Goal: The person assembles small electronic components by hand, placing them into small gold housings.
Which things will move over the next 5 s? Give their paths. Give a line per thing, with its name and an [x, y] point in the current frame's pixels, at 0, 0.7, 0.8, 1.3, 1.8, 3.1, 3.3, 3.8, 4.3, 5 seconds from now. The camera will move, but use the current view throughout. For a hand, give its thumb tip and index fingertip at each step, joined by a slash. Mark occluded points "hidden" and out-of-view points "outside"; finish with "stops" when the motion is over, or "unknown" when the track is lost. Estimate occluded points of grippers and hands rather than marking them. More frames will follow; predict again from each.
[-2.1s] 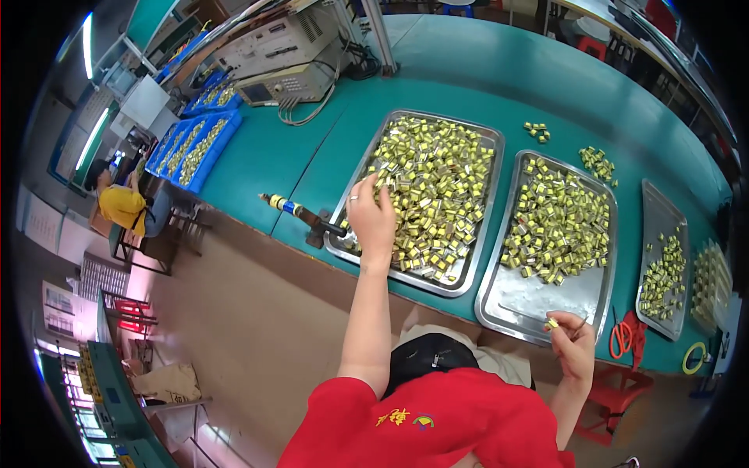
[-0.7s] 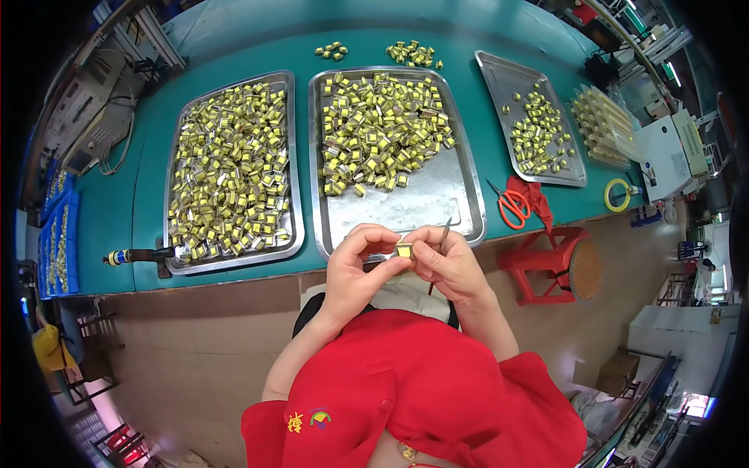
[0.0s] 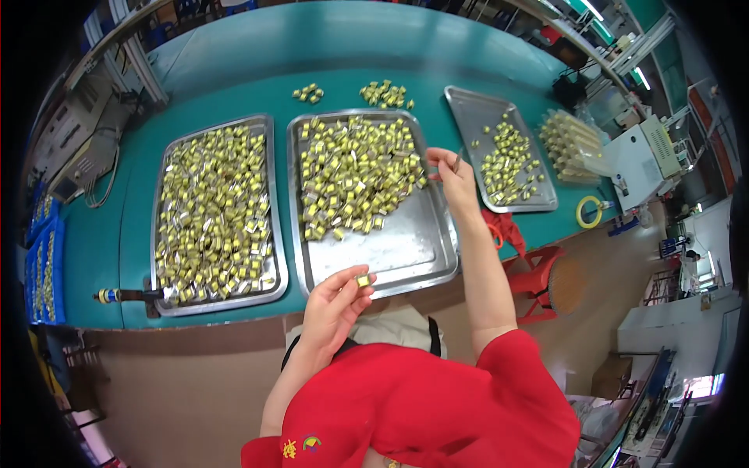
metal tweezers: [456, 164] [434, 158] [439, 168] [461, 208] [427, 235] [450, 240] [437, 244] [418, 277] [433, 273] [435, 278]
small yellow component: [364, 281] [361, 276] [360, 276] [347, 277] [364, 289] hidden hidden hidden hidden hidden
small yellow component: hidden hidden hidden hidden [403, 246] [378, 281] [378, 283] [369, 292] stops
small yellow component: hidden hidden hidden hidden hidden [431, 244] [431, 244] [393, 290] stops
left hand: [352, 281]/[363, 267] [349, 277]/[361, 263] [348, 278]/[360, 264] [337, 275]/[350, 261] [355, 274]/[371, 266] [366, 281]/[387, 265] [365, 282]/[386, 266] [382, 289]/[390, 279] [380, 291]/[384, 284] [385, 297]/[390, 278]
right hand: [445, 156]/[434, 148] [437, 137]/[421, 151] [441, 147]/[426, 162] [438, 216]/[436, 214] [407, 258]/[409, 242] [439, 251]/[445, 233] [432, 253]/[438, 235] [401, 302]/[390, 274] [397, 301]/[399, 279] [400, 298]/[402, 281]

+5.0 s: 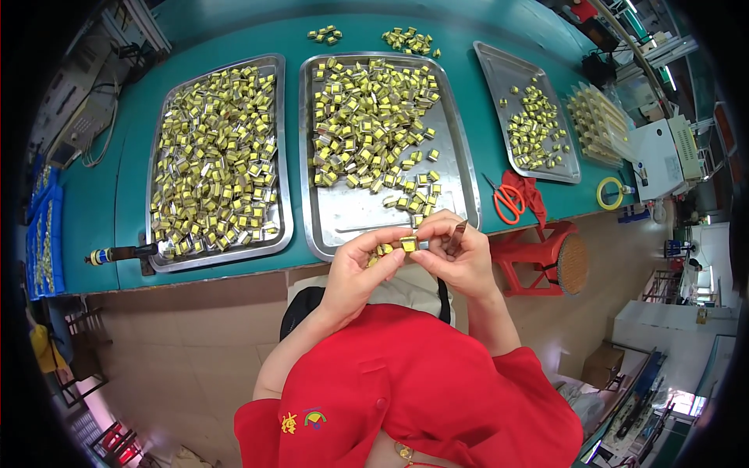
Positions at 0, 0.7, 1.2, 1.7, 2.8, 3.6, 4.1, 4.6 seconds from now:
metal tweezers: [456, 238] [456, 232] [465, 193] [463, 192] [429, 234] [456, 197] [458, 199] [454, 221]
small yellow component: [384, 249] [378, 244] [380, 250] [368, 249] hidden hidden hidden hidden
small yellow component: [408, 245] [411, 239] [387, 238] [379, 236] [366, 247] hidden hidden hidden
small yellow component: hidden hidden [431, 200] [438, 198] [402, 243] [392, 235] [391, 232] [395, 239]
small yellow component: hidden hidden hidden hidden hidden [436, 206] [442, 202] [424, 230]
left hand: [400, 254]/[408, 234] [396, 245]/[402, 228] [376, 232]/[402, 222] [365, 228]/[393, 223] [401, 256]/[398, 233] [378, 234]/[396, 219] [379, 235]/[396, 219] [387, 244]/[400, 224]
right hand: [416, 256]/[420, 238] [416, 252]/[422, 233] [450, 201]/[453, 185] [447, 202]/[447, 189] [416, 232]/[403, 249] [448, 212]/[452, 191] [442, 214]/[443, 196] [430, 239]/[417, 220]

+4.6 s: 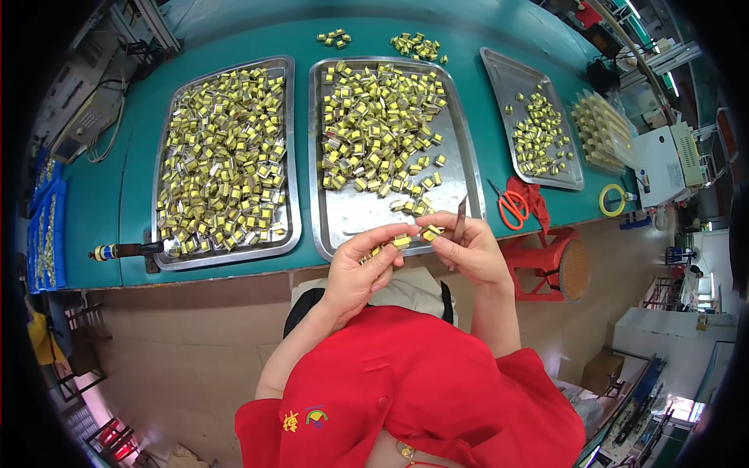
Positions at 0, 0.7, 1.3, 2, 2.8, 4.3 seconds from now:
metal tweezers: [459, 226] [461, 223] [465, 223] [423, 231] hidden [388, 263]
small yellow component: [401, 242] [393, 239] [396, 242] [350, 225] [356, 241] hidden
small yellow component: [429, 234] [427, 231] [427, 229] [400, 228] [385, 231] [385, 231]
left hand: [393, 248]/[406, 228] [389, 249]/[396, 225] [393, 249]/[401, 228] [354, 237]/[353, 209] [362, 258]/[354, 229] unknown
right hand: [435, 243]/[422, 224] [428, 247]/[423, 222] [419, 245]/[427, 220] [393, 240]/[408, 220] [398, 242]/[401, 233] [381, 273]/[401, 261]

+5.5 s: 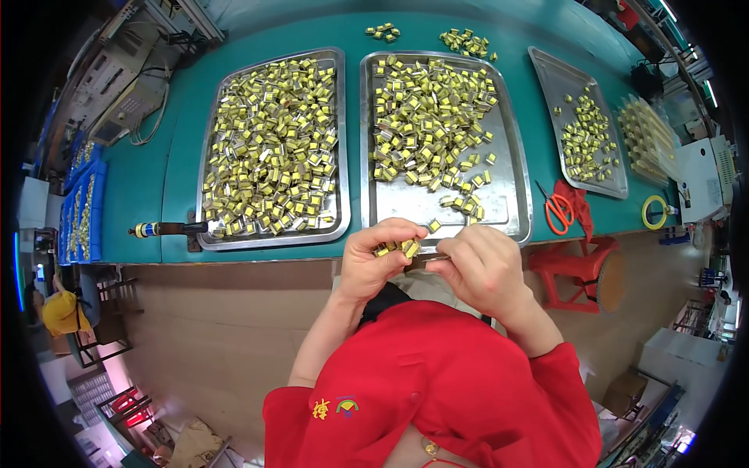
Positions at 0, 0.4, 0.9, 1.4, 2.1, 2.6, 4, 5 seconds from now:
metal tweezers: [431, 256] [421, 258] hidden hidden [457, 226] hidden hidden hidden
small yellow component: [434, 226] [434, 226] [434, 226] [434, 226] [434, 226] [435, 226] [421, 236] [418, 243]
left hand: [407, 261]/[411, 233] [402, 258]/[413, 235] [404, 260]/[413, 236] [402, 256]/[410, 236] [303, 121]/[299, 107] [339, 217]/[341, 194] [421, 251]/[420, 226] [411, 251]/[418, 226]
right hand: [430, 266]/[449, 249] [425, 265]/[442, 241] [427, 263]/[451, 249] [421, 261]/[449, 251] [460, 229]/[466, 226] [436, 235]/[442, 222] [471, 224]/[476, 206] [461, 239]/[470, 226]

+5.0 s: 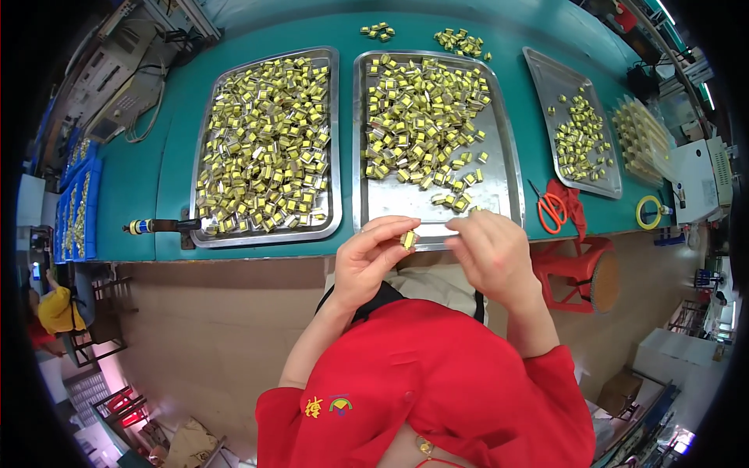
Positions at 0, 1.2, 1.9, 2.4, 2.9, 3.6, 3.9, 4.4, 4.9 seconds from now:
metal tweezers: hidden [511, 232] [423, 253] [421, 253] [421, 254] [518, 223] [517, 217] stops
small yellow component: [408, 240] [413, 253] [406, 251] [407, 254] [408, 255] [412, 259] stops
left hand: [402, 248]/[410, 223] [403, 259]/[415, 239] [402, 259]/[405, 239] [402, 260]/[405, 241] [402, 261]/[406, 246] [401, 262]/[411, 244] [403, 264]/[414, 247] unknown
right hand: [452, 236]/[461, 223] [427, 262]/[453, 259] [418, 266]/[449, 257] [415, 267]/[447, 258] [416, 267]/[448, 259] [415, 272]/[453, 257] [418, 270]/[454, 257] stops

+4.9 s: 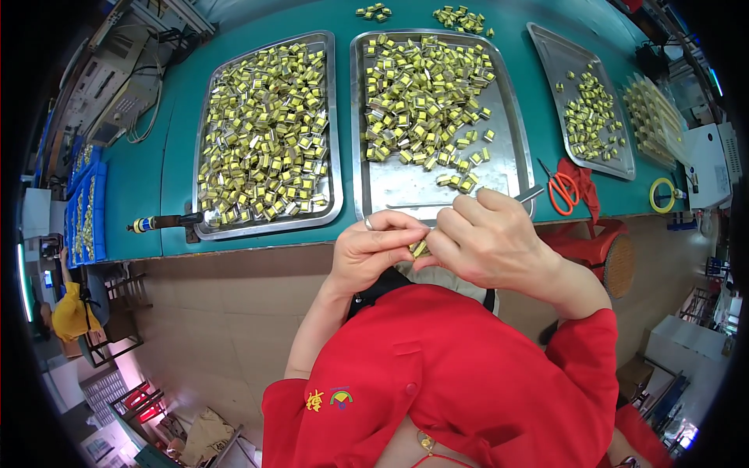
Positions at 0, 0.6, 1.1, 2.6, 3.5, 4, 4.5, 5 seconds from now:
metal tweezers: [525, 195] [511, 191] [494, 203] [497, 207] [477, 209] [467, 218] [471, 221] [466, 199]
small yellow component: [418, 248] [397, 219] [412, 219] [411, 224] hidden hidden hidden hidden
small yellow component: hidden [484, 194] [484, 201] [458, 199] [408, 202] [421, 215] [418, 208] [411, 211]
left hand: [410, 255]/[421, 235] [396, 233]/[396, 200] [419, 233]/[406, 204] [408, 198]/[429, 187] [396, 203]/[413, 195] [425, 222]/[418, 210] [408, 212]/[423, 195] [391, 206]/[427, 200]
right hand: [429, 255]/[458, 240] [502, 198]/[512, 187] [484, 208]/[494, 193] [460, 212]/[469, 179] [440, 221]/[444, 191] [430, 229]/[430, 206] [436, 225]/[443, 194] [471, 207]/[460, 201]

